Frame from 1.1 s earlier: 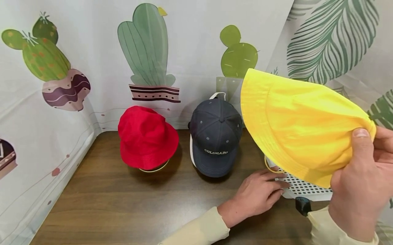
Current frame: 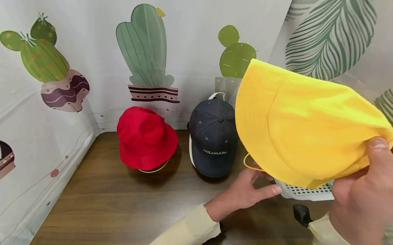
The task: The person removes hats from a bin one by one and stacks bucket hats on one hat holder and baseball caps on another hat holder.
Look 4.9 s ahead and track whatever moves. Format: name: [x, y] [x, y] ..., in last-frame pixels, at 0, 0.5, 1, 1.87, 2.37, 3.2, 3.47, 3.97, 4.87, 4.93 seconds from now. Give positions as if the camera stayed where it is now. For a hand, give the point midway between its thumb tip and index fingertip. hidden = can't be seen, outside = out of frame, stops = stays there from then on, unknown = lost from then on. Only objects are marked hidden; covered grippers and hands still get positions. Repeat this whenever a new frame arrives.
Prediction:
yellow bucket hat: hidden [305, 124] [279, 128] [263, 122] [299, 136] [293, 116] [288, 115] [287, 118] [262, 111] [259, 110]
left hand: [274, 176] [256, 161] [238, 151] [224, 145] [228, 153] [229, 165] [227, 163] [225, 158] [191, 140] [189, 139]

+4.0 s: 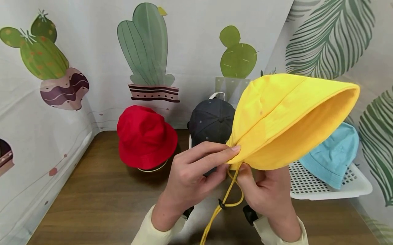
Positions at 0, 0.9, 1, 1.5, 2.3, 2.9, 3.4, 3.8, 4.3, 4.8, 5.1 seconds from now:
yellow bucket hat: [289, 117] [264, 111] [261, 109] [248, 104] [233, 119] [236, 121] [229, 122] [219, 115] [212, 115] [207, 115] [203, 116]
left hand: [227, 156] [194, 139] [192, 137] [176, 131] [148, 119] [143, 120] [138, 121] [141, 120] [136, 117] [131, 117] [132, 117]
right hand: [237, 152] [252, 155] [254, 153] [279, 142] [305, 132] [307, 132] [286, 129] [289, 127] [274, 125] [263, 124] [256, 122]

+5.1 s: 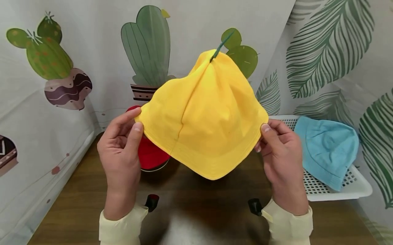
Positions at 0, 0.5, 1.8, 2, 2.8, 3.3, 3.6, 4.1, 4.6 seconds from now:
yellow bucket hat: [204, 116] [190, 116] [157, 114] [155, 115] [144, 116] [143, 120] [143, 124] [145, 130] [145, 134]
left hand: [135, 116] [128, 115] [107, 114] [106, 114] [100, 116] [103, 120] [106, 123] [111, 128] [112, 132]
right hand: [256, 123] [237, 123] [197, 126] [194, 126] [180, 126] [175, 130] [173, 134] [171, 139] [169, 143]

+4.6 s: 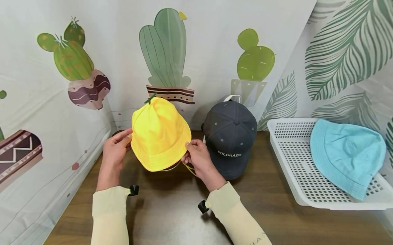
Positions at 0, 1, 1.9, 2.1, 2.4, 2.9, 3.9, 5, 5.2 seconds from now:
left hand: [128, 131] [132, 138] [133, 138] [133, 138] [133, 138] [133, 138] [122, 125] [154, 131] [169, 138]
right hand: [182, 144] [182, 149] [182, 150] [183, 150] [183, 151] [183, 155] [194, 147] [261, 134] [277, 132]

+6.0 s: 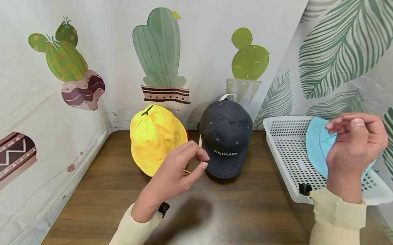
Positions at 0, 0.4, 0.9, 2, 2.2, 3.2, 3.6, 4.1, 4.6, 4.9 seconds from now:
light blue bucket hat: [322, 146] [322, 146] [322, 146] [343, 148] [343, 147] [337, 148] [334, 148] [332, 149] [330, 150] [328, 149]
left hand: [202, 162] [220, 173] [239, 183] [294, 189] [301, 189] [299, 197] stops
right hand: [341, 119] [357, 113] [373, 122] [377, 141] [377, 143] [367, 144] [359, 143] [351, 141] [348, 137] [346, 134]

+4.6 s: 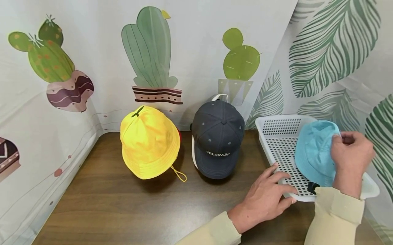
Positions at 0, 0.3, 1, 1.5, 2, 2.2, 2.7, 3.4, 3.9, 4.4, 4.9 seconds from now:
light blue bucket hat: [317, 151] [315, 150] [313, 144] [311, 142] [309, 139] [308, 139] [305, 137] [302, 140] [298, 145] [302, 147] [292, 143]
left hand: [289, 195] [289, 195] [289, 195] [289, 195] [289, 195] [289, 195] [289, 195] [279, 179] [261, 167] [253, 166] [243, 154]
right hand: [336, 135] [334, 133] [330, 126] [330, 123] [332, 121] [333, 121] [335, 123] [337, 132] [343, 143] [361, 148] [344, 142]

